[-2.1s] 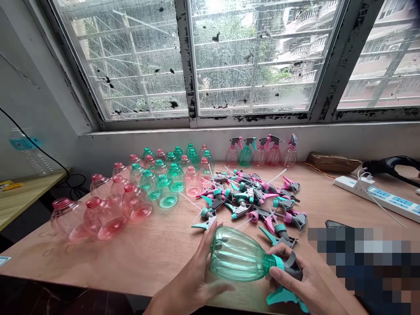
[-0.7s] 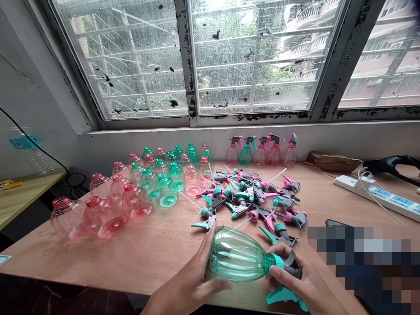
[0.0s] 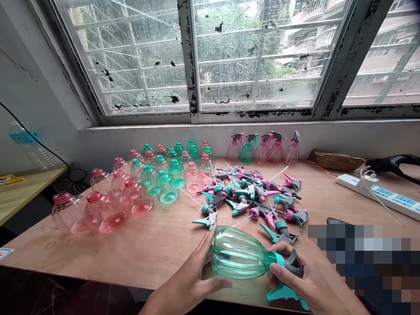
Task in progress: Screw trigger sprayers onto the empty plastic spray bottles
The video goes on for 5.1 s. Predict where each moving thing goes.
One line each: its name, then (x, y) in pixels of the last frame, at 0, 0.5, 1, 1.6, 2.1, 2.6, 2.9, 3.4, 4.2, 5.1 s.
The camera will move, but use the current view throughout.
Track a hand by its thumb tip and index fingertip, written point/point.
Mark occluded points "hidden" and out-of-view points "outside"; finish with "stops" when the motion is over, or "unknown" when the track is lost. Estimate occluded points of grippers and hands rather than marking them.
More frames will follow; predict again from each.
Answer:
left hand: (230, 286)/(217, 224) (228, 290)/(220, 226) (229, 296)/(213, 222) (226, 291)/(217, 224) (224, 290)/(217, 226) (224, 286)/(217, 225) (225, 293)/(218, 227) (225, 289)/(217, 226) (223, 282)/(217, 225) (223, 279)/(217, 224)

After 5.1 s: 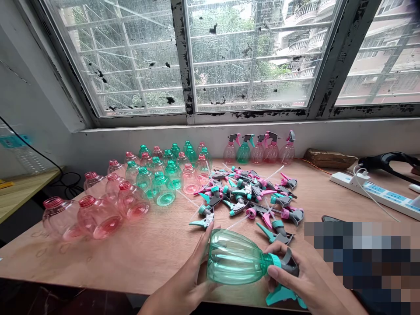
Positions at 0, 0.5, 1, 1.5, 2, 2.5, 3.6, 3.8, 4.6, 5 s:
left hand: (221, 282)/(213, 226) (220, 284)/(212, 227) (220, 284)/(213, 226) (219, 288)/(211, 227) (221, 288)/(212, 227) (223, 291)/(212, 226) (224, 292)/(211, 225) (222, 291)/(212, 227) (223, 293)/(211, 223) (222, 288)/(213, 225)

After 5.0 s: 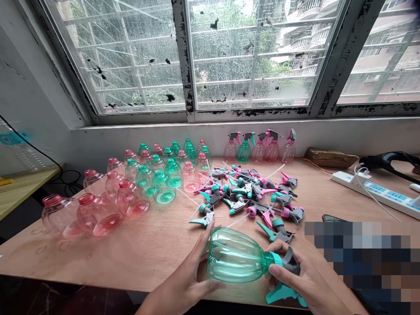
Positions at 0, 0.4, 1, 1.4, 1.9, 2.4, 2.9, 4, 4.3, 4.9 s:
left hand: (222, 286)/(213, 224) (225, 294)/(219, 228) (223, 292)/(216, 226) (222, 289)/(218, 227) (222, 284)/(212, 223) (224, 291)/(213, 224) (225, 289)/(211, 221) (222, 284)/(216, 225) (223, 291)/(216, 227) (224, 289)/(213, 223)

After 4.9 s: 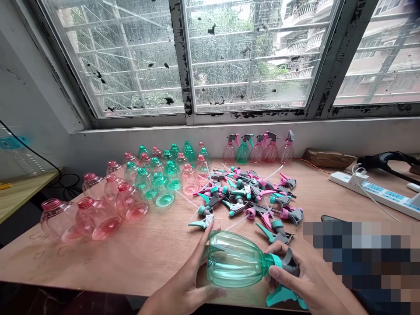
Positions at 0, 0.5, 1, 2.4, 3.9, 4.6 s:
left hand: (224, 292)/(212, 226) (222, 290)/(208, 223) (218, 286)/(211, 226) (224, 301)/(209, 225) (222, 294)/(210, 226) (221, 288)/(208, 225)

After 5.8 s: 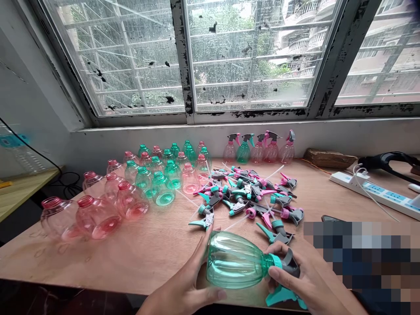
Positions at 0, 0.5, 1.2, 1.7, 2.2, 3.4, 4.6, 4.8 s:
left hand: (223, 295)/(213, 228) (222, 296)/(213, 228) (223, 295)/(213, 228) (222, 291)/(212, 226) (221, 291)/(213, 227) (221, 285)/(216, 228) (224, 293)/(212, 226) (222, 287)/(211, 225)

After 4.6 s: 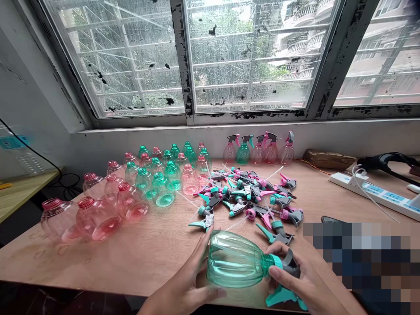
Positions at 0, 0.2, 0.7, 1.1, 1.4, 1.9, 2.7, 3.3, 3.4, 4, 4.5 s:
left hand: (224, 294)/(212, 227) (222, 288)/(211, 226) (222, 288)/(210, 225) (223, 294)/(209, 225) (221, 285)/(208, 225) (221, 291)/(211, 227) stops

